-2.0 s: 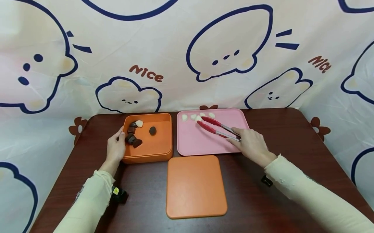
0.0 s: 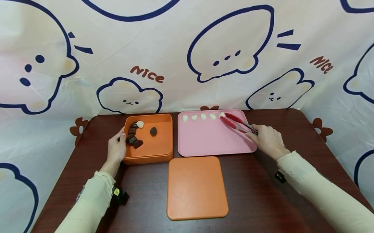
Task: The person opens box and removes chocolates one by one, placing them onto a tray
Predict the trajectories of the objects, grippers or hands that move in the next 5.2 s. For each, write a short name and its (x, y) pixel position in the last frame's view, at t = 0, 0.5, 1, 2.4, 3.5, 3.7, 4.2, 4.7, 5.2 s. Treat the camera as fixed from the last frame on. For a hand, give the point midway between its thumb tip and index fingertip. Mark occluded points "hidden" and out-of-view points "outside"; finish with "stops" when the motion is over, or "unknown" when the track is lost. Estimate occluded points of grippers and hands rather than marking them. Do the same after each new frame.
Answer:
red-tipped metal tongs: (240, 126) (240, 125) (230, 125) (197, 133) (174, 133) (168, 132) (162, 131) (157, 130) (155, 130)
right hand: (245, 131) (244, 130) (235, 130) (202, 140) (180, 141) (174, 139) (166, 135) (160, 135) (158, 134)

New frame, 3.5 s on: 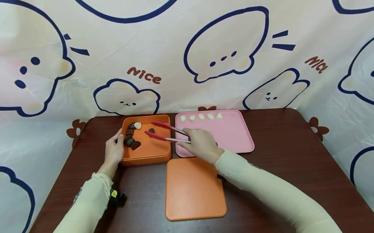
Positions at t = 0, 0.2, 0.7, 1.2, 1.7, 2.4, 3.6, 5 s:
red-tipped metal tongs: (171, 134) (166, 133) (160, 132) (154, 131) (153, 131) (154, 130) (162, 132) (178, 132)
white heart-shaped chocolate: (138, 126) (138, 126) (138, 126) (138, 126) (137, 125) (137, 124) (142, 126) (157, 123)
right hand: (178, 142) (172, 140) (164, 136) (158, 136) (156, 135) (159, 134) (168, 138) (185, 138)

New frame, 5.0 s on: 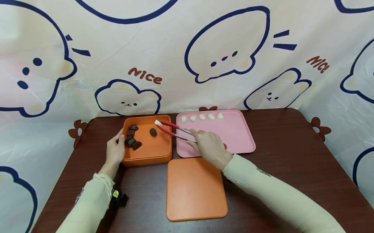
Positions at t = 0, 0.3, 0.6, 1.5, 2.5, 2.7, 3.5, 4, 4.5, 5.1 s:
red-tipped metal tongs: (179, 132) (182, 133) (191, 132) (219, 129) (238, 126) (242, 125) (246, 126) (245, 124) (248, 123) (242, 125)
white heart-shaped chocolate: (158, 123) (161, 123) (169, 122) (198, 115) (219, 112) (225, 112) (227, 114) (226, 116) (230, 116) (230, 116)
right hand: (186, 138) (189, 139) (197, 139) (224, 137) (243, 132) (248, 131) (248, 132) (248, 131) (251, 130) (247, 130)

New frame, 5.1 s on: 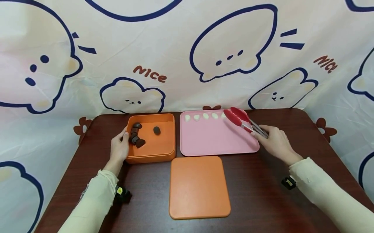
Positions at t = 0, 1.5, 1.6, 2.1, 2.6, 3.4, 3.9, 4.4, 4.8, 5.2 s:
red-tipped metal tongs: (247, 124) (221, 132) (219, 131) (208, 128) (192, 130) (171, 133) (170, 134) (170, 134) (171, 134) (176, 133)
right hand: (251, 130) (226, 139) (224, 138) (214, 135) (198, 134) (176, 139) (173, 139) (173, 140) (175, 140) (181, 142)

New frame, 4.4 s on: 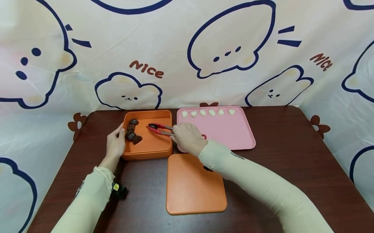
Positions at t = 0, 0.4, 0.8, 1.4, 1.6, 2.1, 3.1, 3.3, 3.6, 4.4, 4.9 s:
red-tipped metal tongs: (167, 131) (168, 130) (173, 129) (181, 126) (187, 126) (201, 133) (203, 136) (205, 135) (205, 133) (195, 125) (182, 123)
dark oval chocolate: (153, 126) (152, 123) (155, 121) (163, 115) (168, 115) (182, 123) (185, 130) stops
right hand: (170, 137) (172, 136) (179, 138) (188, 135) (193, 136) (205, 143) (209, 145) (210, 144) (209, 142) (199, 133) (187, 132)

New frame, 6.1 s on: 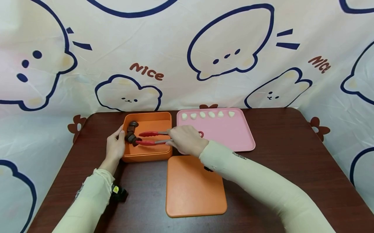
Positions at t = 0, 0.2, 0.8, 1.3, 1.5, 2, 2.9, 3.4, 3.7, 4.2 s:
red-tipped metal tongs: (162, 138) (161, 139) (162, 139) (163, 138) (164, 139) (168, 137) (179, 134) (193, 132) (202, 134) (215, 136)
brown chocolate piece: (137, 142) (137, 142) (136, 142) (136, 138) (137, 138) (140, 134) (152, 127) (165, 124) (176, 125) (190, 125)
right hand: (164, 141) (163, 141) (165, 143) (167, 141) (169, 141) (173, 141) (187, 140) (201, 141) (209, 141) (221, 142)

